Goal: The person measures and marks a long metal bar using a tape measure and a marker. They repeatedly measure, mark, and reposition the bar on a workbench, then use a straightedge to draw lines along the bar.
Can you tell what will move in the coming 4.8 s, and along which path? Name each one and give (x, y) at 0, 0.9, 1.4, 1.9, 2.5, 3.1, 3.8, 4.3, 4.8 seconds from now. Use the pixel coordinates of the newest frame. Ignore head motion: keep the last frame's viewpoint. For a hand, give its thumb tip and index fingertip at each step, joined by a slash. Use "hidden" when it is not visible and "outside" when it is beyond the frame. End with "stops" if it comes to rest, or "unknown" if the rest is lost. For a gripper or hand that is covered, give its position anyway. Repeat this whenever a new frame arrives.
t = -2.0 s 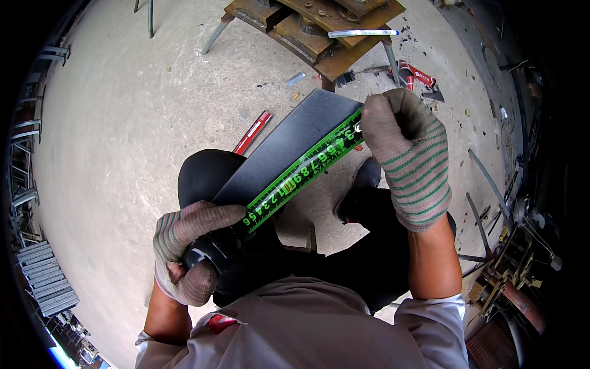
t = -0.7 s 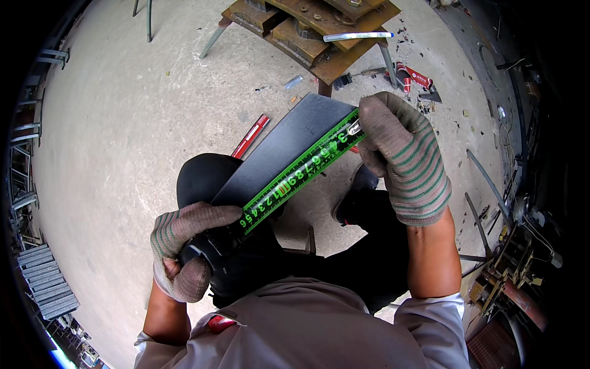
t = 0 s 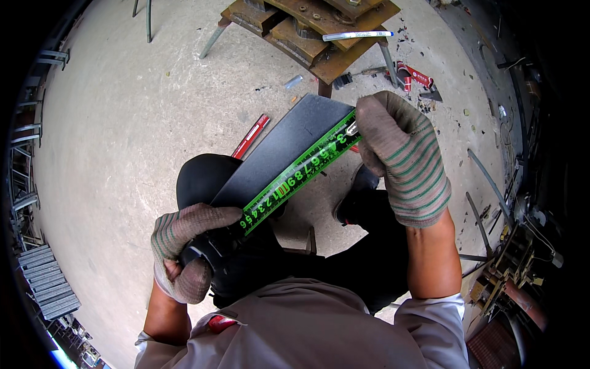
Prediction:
green-bladed tape measure with black case: (260, 210) (260, 210) (259, 211) (259, 209) (259, 210) (259, 211) (259, 210) (255, 210) (292, 228)
long dark flat metal bar: (250, 178) (250, 178) (249, 177) (249, 178) (249, 177) (250, 177) (250, 178) (244, 180) (246, 210)
left hand: (211, 271)/(233, 213) (213, 265)/(233, 213) (209, 261)/(232, 215) (210, 262)/(232, 216) (210, 254)/(232, 216) (210, 255)/(232, 216) (209, 255)/(231, 218) (201, 254)/(226, 217) (241, 281)/(250, 218)
right hand: (358, 102)/(352, 118) (357, 102)/(351, 118) (356, 104)/(350, 116) (356, 103)/(350, 118) (356, 104)/(348, 117) (357, 102)/(349, 117) (356, 103)/(349, 119) (354, 102)/(347, 122) (421, 117)/(398, 127)

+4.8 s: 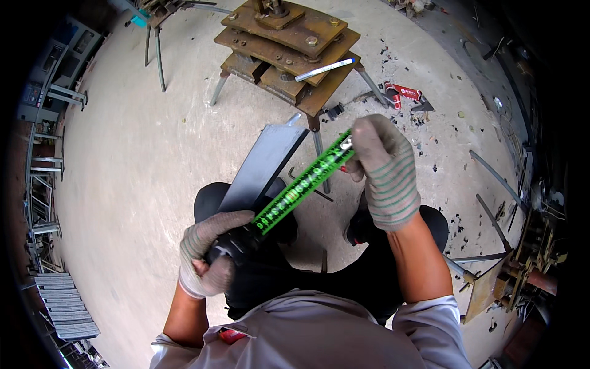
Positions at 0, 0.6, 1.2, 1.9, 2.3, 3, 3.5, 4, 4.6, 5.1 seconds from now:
green-bladed tape measure with black case: (269, 218) (363, 202) (485, 245) (497, 286) (493, 266) (491, 278) stops
long dark flat metal bar: (242, 196) (242, 196) (242, 196) (242, 196) (204, 258) (173, 266) (83, 251) hidden (135, 211) (118, 235)
left hand: (234, 259)/(244, 219) (352, 267)/(340, 199) (353, 283)/(357, 225) (145, 241)/(140, 240) (158, 280)/(162, 292) (159, 298)/(163, 294) (55, 290)/(57, 281) (62, 264)/(63, 254) (183, 314)/(173, 308) (168, 333)/(170, 334)
right hand: (354, 120)/(346, 134) (365, 218)/(341, 210) (482, 249)/(480, 228) (484, 286)/(487, 288) (500, 266)/(510, 268) (223, 188)/(211, 152) (223, 137)/(223, 113) (198, 135)/(207, 115) (149, 114)/(169, 111) (151, 112)/(156, 116)

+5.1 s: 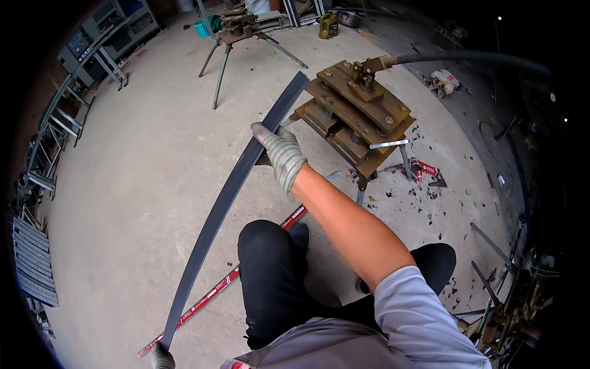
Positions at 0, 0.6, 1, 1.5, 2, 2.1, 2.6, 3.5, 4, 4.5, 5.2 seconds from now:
long dark flat metal bar: (212, 226) (242, 234) (265, 233) (274, 228) (275, 226) (275, 226) (274, 220) (276, 216) (274, 215) (280, 219) (281, 214)
left hand: (164, 336)/(166, 338) (185, 316)/(183, 306) (188, 316)/(189, 306) (191, 314)/(191, 307) (190, 312)/(191, 306) (190, 313)/(190, 306) (194, 301)/(191, 298) (190, 301)/(185, 302) (186, 301)/(182, 302) (199, 301)/(196, 301) (225, 279)/(212, 280)
right hand: (260, 128)/(259, 132) (294, 157)/(297, 162) (318, 167)/(319, 173) (319, 167)/(319, 173) (321, 166)/(318, 172) (322, 165)/(318, 173) (321, 162)/(323, 171) (323, 160)/(319, 171) (322, 160)/(320, 166) stops

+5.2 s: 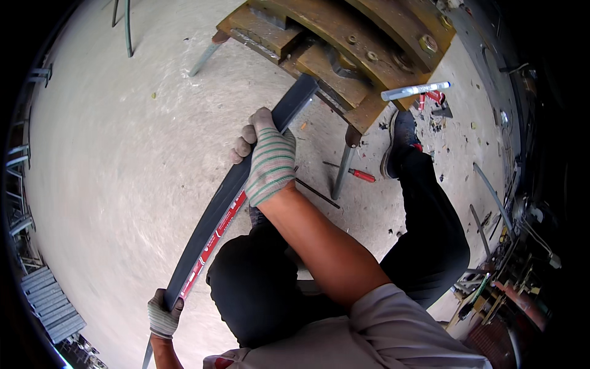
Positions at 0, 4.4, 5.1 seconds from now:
long dark flat metal bar: (212, 217) (218, 196) (215, 198)
left hand: (183, 299)/(171, 300) (228, 200)/(212, 199) (224, 201)/(209, 197)

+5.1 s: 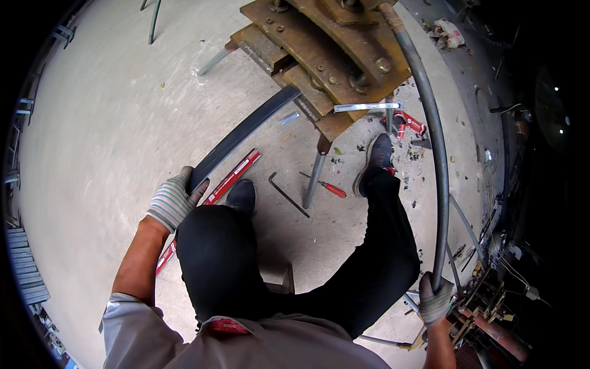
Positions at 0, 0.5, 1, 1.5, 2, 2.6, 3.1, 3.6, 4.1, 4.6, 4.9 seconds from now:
long dark flat metal bar: (198, 175) (200, 176) (201, 172) (170, 204) stops
white marker with blue end: (367, 107) (367, 107) (367, 107) (367, 107) (367, 107) (367, 107) (367, 107) (367, 107) (365, 102) (350, 155) (337, 193)
long steel press lever handle: (436, 134) (443, 135) (437, 136) (431, 148) (436, 145) (503, 135) (518, 95) (525, 55) hidden hidden hidden
left hand: (206, 183)/(193, 179) (205, 185)/(191, 182) (210, 180)/(196, 176) (301, 170)/(293, 125) (437, 217)/(452, 209) (512, 235)/(528, 221) (446, 239)/(466, 216) (410, 237)/(415, 227) (394, 203)/(394, 193) (365, 127)/(357, 119) (367, 121)/(356, 113)
right hand: (425, 275)/(426, 291) (423, 279)/(424, 295) (427, 273)/(425, 286) (425, 266)/(425, 279) (444, 273)/(431, 272) (514, 338)/(512, 332) unknown

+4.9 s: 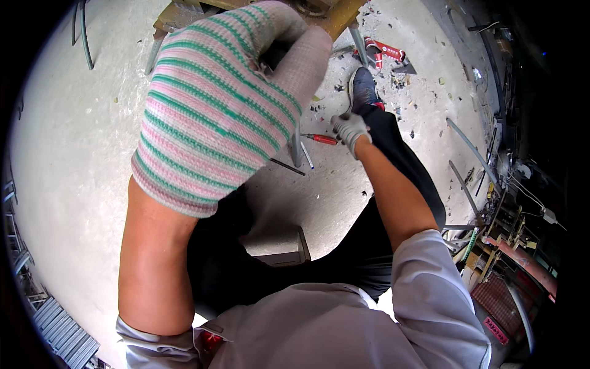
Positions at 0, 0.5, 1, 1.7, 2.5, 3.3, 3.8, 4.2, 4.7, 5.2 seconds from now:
white marker with blue end: (307, 155) (309, 142) (326, 127) (274, 35) (210, 13) (212, 7) (372, 66) (342, 137) (359, 120) (371, 129)
left hand: (317, 49)/(302, 46) (273, 45)/(250, 41) (238, 19)/(226, 17) (153, 10)/(166, 30) (155, 23)/(162, 35) (152, 20)/(158, 35) (166, 25)/(171, 44) (204, 17)/(190, 33) (259, 122)/(250, 124) (268, 147)/(260, 150)
right hand: (329, 118)/(331, 120) (299, 160)/(308, 156) (317, 148)/(321, 145) (253, 31)/(258, 30) (217, 26)/(230, 4) (220, 22)/(230, 0) (367, 54)/(347, 56) (368, 126)/(364, 121) (324, 139)/(319, 134) (325, 142)/(321, 136)

